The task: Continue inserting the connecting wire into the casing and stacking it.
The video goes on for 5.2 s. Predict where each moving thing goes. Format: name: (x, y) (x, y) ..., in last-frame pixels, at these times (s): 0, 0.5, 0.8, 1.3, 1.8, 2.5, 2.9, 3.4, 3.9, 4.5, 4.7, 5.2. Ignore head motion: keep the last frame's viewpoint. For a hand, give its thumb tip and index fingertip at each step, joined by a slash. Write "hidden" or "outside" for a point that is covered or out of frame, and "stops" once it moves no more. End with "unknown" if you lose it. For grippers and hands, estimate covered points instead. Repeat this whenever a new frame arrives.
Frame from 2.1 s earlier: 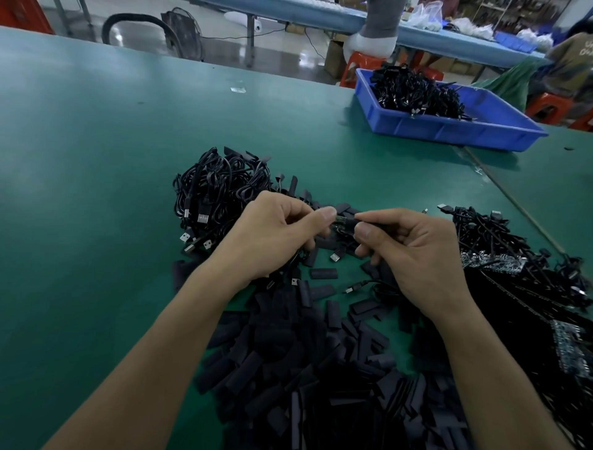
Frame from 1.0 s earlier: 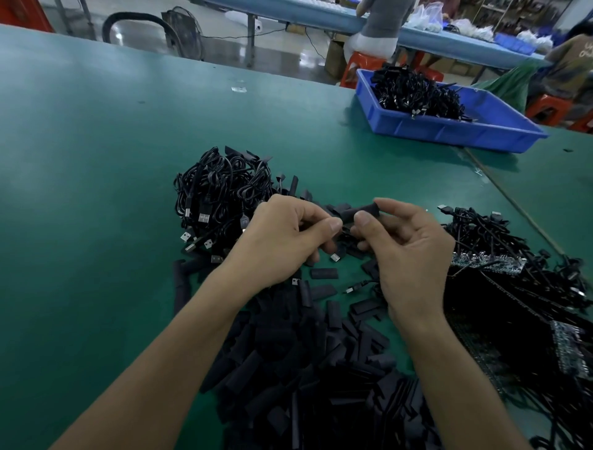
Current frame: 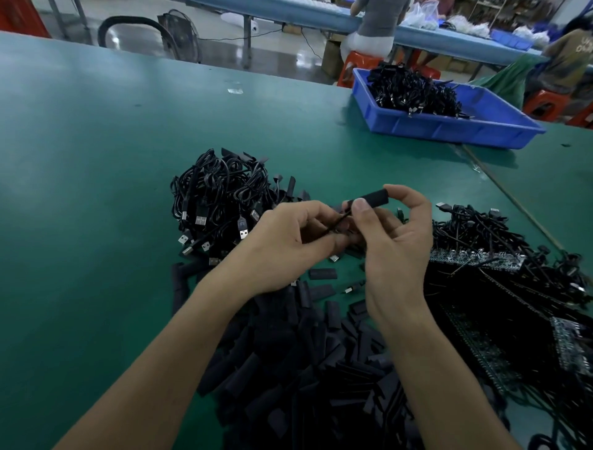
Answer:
black sleeve casing: (369, 199) (269, 104) (261, 160) (265, 158) (265, 158) (265, 158) (265, 158) (265, 158) hidden hidden hidden hidden
black USB cable with small circuit board: (335, 224) (234, 160) (245, 180) hidden hidden hidden hidden hidden hidden hidden hidden hidden
black USB cable with small circuit board: hidden (367, 240) (367, 240) (371, 235) (372, 261) (333, 232) (331, 213) (303, 253) (314, 242) (318, 242) (318, 241) (321, 234)
black sleeve casing: hidden hidden hidden hidden hidden (359, 301) (359, 301) (359, 301) (359, 301) (350, 298) (347, 297) (359, 238)
left hand: (343, 236)/(344, 236) (235, 161)/(247, 179) (251, 204)/(231, 157) (291, 202)/(283, 164) (318, 220)/(318, 201) (325, 226)/(331, 238) (306, 202)/(316, 211) (271, 213)/(294, 234) (320, 239)/(316, 255) (317, 234)/(319, 235) (315, 232)/(319, 239) (319, 236)/(323, 230)
right hand: (355, 202)/(383, 188) (429, 227)/(433, 212) (373, 268)/(378, 244) (390, 238)/(378, 213) (386, 298)/(370, 267) (342, 231)/(344, 221) (376, 227)/(365, 226) (348, 252)/(353, 241) (356, 287)/(356, 272) (353, 306)/(351, 288) (351, 292)/(351, 291) (366, 246)/(354, 230)

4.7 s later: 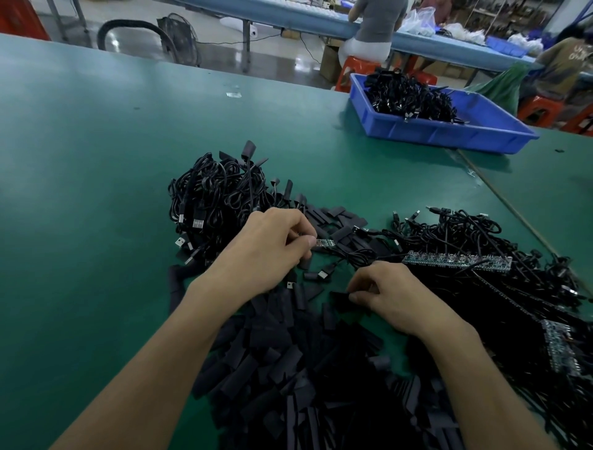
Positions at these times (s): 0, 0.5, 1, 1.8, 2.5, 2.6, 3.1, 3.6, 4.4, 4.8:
black USB cable with small circuit board: (315, 244) (317, 237) (319, 235) (322, 241) (324, 249) (325, 249) (322, 245) (325, 247) (322, 239) (323, 234)
black sleeve casing: (344, 300) (355, 241) (363, 242) (361, 240) (352, 249) (351, 250) (349, 247) (350, 248) (340, 226) (337, 216)
left hand: (312, 236)/(316, 242) (316, 239)/(319, 233) (315, 236)/(319, 234) (311, 242)/(318, 238) (314, 250)/(320, 246) (316, 249)/(322, 246) (318, 244)/(310, 251) (321, 249)/(316, 254) (321, 243)/(321, 248) (323, 236)/(324, 240)
right hand: (347, 295)/(347, 294) (362, 249)/(351, 234) (351, 240)/(354, 227) (348, 242)/(347, 226) (345, 256)/(339, 240) (343, 257)/(336, 243) (338, 249)/(336, 235) (340, 247)/(338, 238) (341, 225)/(354, 203) (334, 221)/(353, 193)

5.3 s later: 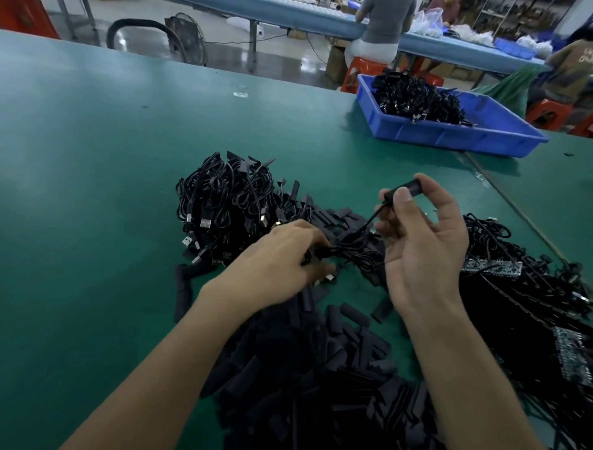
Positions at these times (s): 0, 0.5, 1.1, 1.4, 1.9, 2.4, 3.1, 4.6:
black USB cable with small circuit board: (343, 246) (259, 189) hidden hidden hidden hidden hidden hidden
black sleeve casing: (403, 192) (268, 153) hidden hidden hidden hidden hidden hidden
circuit board strip with attached black cables: (484, 267) (484, 267) (484, 267) (484, 245) (464, 163) (358, 177) (326, 238) (333, 262)
left hand: (339, 266)/(330, 245) (267, 189)/(256, 179) (282, 205)/(272, 181) (294, 211)/(270, 180) (302, 215)/(282, 209) (321, 194)/(308, 179) (312, 210)/(303, 198) (322, 207)/(301, 212)
right hand: (395, 194)/(409, 179) (358, 252)/(357, 237) (395, 257)/(429, 241) (408, 231)/(438, 213) (413, 185)/(419, 189) (371, 205)/(380, 185) (333, 269)/(342, 260) (314, 223)/(309, 221)

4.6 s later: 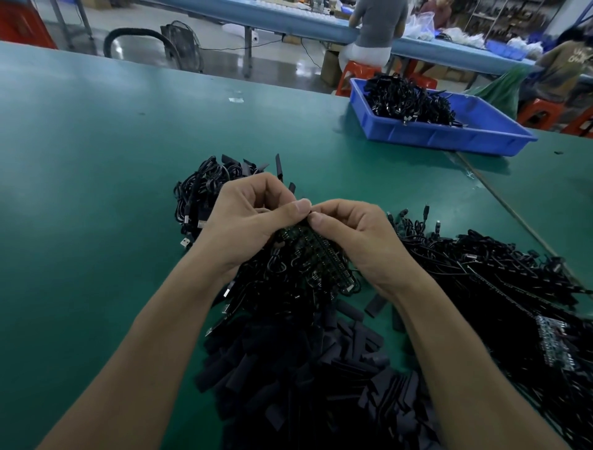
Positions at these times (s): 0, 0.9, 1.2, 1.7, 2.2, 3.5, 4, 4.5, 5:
circuit board strip with attached black cables: (320, 252) (322, 250) (367, 221) (437, 263) stops
black USB cable with small circuit board: hidden hidden (268, 211) (263, 181) (292, 206) (304, 220) (309, 224) (315, 225) (312, 233)
left hand: (313, 205)/(294, 211) (313, 203)/(319, 219) (275, 158)/(276, 187) (255, 170)/(279, 160) (289, 204)/(294, 203) (296, 218)/(305, 219) (301, 221)/(312, 224) (306, 222)/(315, 225) (305, 223)/(320, 230)
right hand: (307, 221)/(301, 219) (309, 217)/(305, 223) (369, 177)/(369, 177) (425, 215)/(427, 193) (276, 301)/(280, 275) (346, 222)/(332, 220) (333, 230)/(336, 218) (333, 224)/(336, 216) (329, 239)/(325, 225)

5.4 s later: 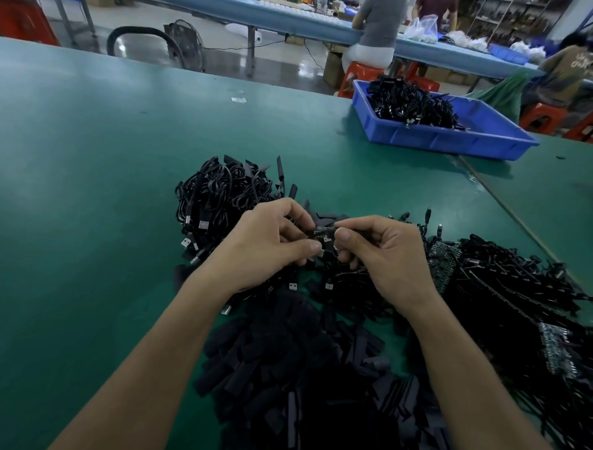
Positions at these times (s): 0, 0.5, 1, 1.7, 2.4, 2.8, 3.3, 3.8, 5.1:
black sleeve casing: (346, 235) (349, 233) (348, 240) (352, 241) (349, 243) (349, 244) (350, 246) (350, 246) (358, 245)
left hand: (320, 244)/(312, 229) (316, 238)/(313, 237) (316, 241)/(308, 248) stops
right hand: (335, 233)/(335, 228) (335, 235)/(335, 222) (330, 239)/(331, 229) (339, 241)/(334, 228) (333, 242)/(332, 230) (339, 238)/(334, 234) (331, 250)/(330, 231) (331, 249)/(331, 232) (336, 247)/(338, 231)

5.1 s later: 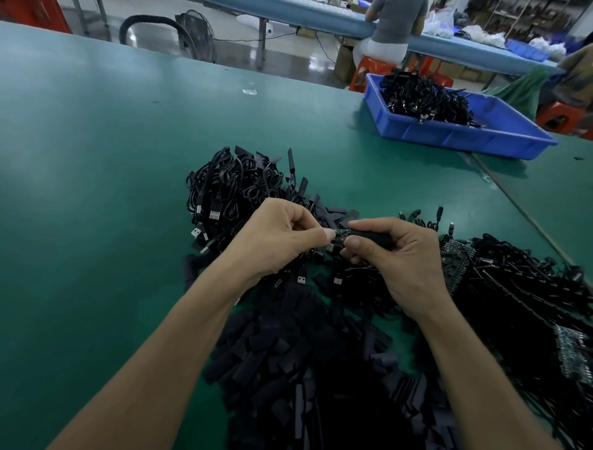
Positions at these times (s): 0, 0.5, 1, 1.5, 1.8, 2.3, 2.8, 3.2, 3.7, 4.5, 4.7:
circuit board strip with attached black cables: (455, 266) (455, 266) (455, 266) (455, 266) (455, 266) (472, 264) (414, 226) (379, 258) (377, 252) (383, 274) (383, 275)
black USB cable with small circuit board: (335, 234) (333, 237) (331, 224) (341, 225) (329, 218) (280, 169) hidden hidden hidden hidden hidden
black sleeve casing: (369, 239) (360, 240) (353, 218) (368, 205) (377, 190) (270, 129) hidden hidden hidden hidden hidden
left hand: (335, 232)/(321, 244) (332, 237)/(332, 247) (328, 222)/(330, 231) (349, 234)/(344, 228) (336, 227)/(330, 240) (289, 185)/(266, 153) (357, 206)/(358, 195) (352, 219)/(352, 220) (341, 220)/(333, 232) (353, 236)/(348, 243) (350, 240)/(345, 244)
right hand: (347, 241)/(349, 225) (336, 243)/(338, 218) (350, 226)/(371, 201) (363, 206)/(382, 187) (387, 209)/(405, 187) (414, 261)/(408, 255) (379, 227)/(405, 203) (356, 231)/(365, 216) (354, 231)/(361, 227) (344, 250)/(338, 252) (348, 252)/(340, 252)

